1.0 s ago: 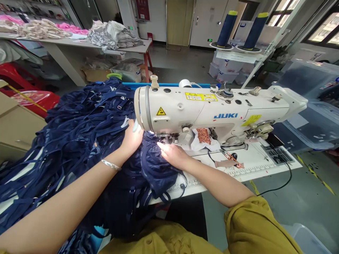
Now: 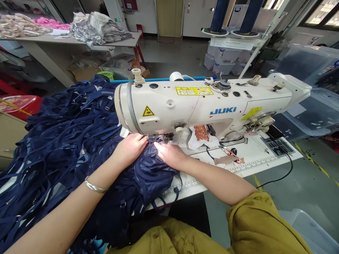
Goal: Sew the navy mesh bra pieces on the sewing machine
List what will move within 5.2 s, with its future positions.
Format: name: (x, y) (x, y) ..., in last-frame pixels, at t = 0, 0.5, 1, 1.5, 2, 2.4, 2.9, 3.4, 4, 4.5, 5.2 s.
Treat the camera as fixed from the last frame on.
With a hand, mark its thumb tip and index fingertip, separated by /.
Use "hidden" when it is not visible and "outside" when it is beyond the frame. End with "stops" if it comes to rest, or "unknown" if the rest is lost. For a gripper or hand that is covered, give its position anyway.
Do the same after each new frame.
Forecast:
navy mesh bra: (148, 171) (151, 174) (148, 170) (147, 173) (140, 175) stops
left hand: (148, 142)/(148, 142) (152, 145)/(150, 139) (144, 147)/(150, 139) (146, 150)/(149, 142) (143, 147)/(154, 141) (140, 146)/(154, 143) stops
right hand: (159, 152)/(154, 145) (161, 145)/(160, 145) (161, 139)/(162, 139) (161, 140)/(161, 141) (162, 142)/(161, 142) (161, 141)/(158, 139) (161, 140)/(160, 139) (162, 141)/(161, 142) (161, 141)/(160, 139) (162, 141)/(161, 141) (162, 141)/(162, 141)

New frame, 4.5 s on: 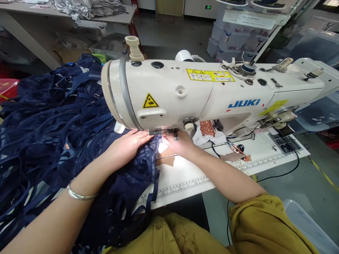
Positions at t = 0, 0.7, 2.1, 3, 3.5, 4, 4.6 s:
left hand: (139, 140)/(154, 136) (139, 140)/(153, 137) (139, 136)/(146, 132) (147, 136)/(148, 138) (152, 142)/(154, 140) (153, 143)/(152, 142) (154, 144)/(151, 144)
right hand: (163, 136)/(162, 135) (163, 135)/(163, 135) (202, 117)/(196, 110) unknown

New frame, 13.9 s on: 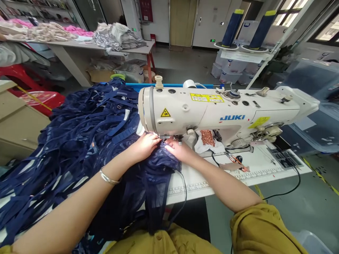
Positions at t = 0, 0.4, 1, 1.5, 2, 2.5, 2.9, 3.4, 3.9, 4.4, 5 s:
left hand: (157, 144)/(163, 142) (147, 144)/(161, 146) (150, 142)/(156, 145) (136, 140)/(142, 141) (154, 147)/(161, 143) (156, 146)/(162, 145) stops
right hand: (165, 147)/(163, 145) (165, 147)/(165, 148) (162, 145)/(164, 145) (164, 145)/(165, 148) (166, 143)/(164, 144) (167, 142)/(169, 142) (169, 142)/(168, 139) (169, 142)/(169, 142) stops

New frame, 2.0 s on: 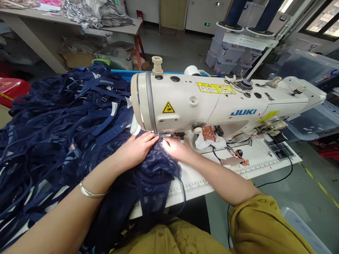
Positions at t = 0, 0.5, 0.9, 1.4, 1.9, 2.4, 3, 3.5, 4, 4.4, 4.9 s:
right hand: (164, 140)/(161, 141) (165, 138)/(166, 138) (167, 139)/(165, 135) (167, 138)/(167, 138) (168, 138)/(166, 136) (167, 139)/(167, 139) stops

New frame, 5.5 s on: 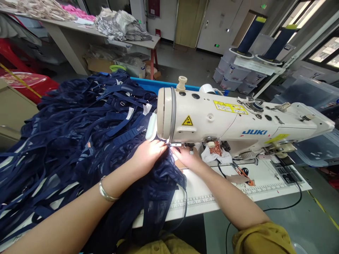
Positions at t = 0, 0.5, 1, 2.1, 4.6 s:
navy mesh bra: (159, 179) (156, 172) (141, 170) (146, 177) (147, 179)
left hand: (163, 147)/(166, 148) (161, 145)/(165, 146) (143, 139)/(153, 139) (163, 146)/(166, 146) (159, 148)/(165, 148)
right hand: (172, 147)/(171, 145) (171, 145)/(169, 145) (203, 132)/(198, 125) (178, 150)/(178, 149) (171, 142)/(171, 142)

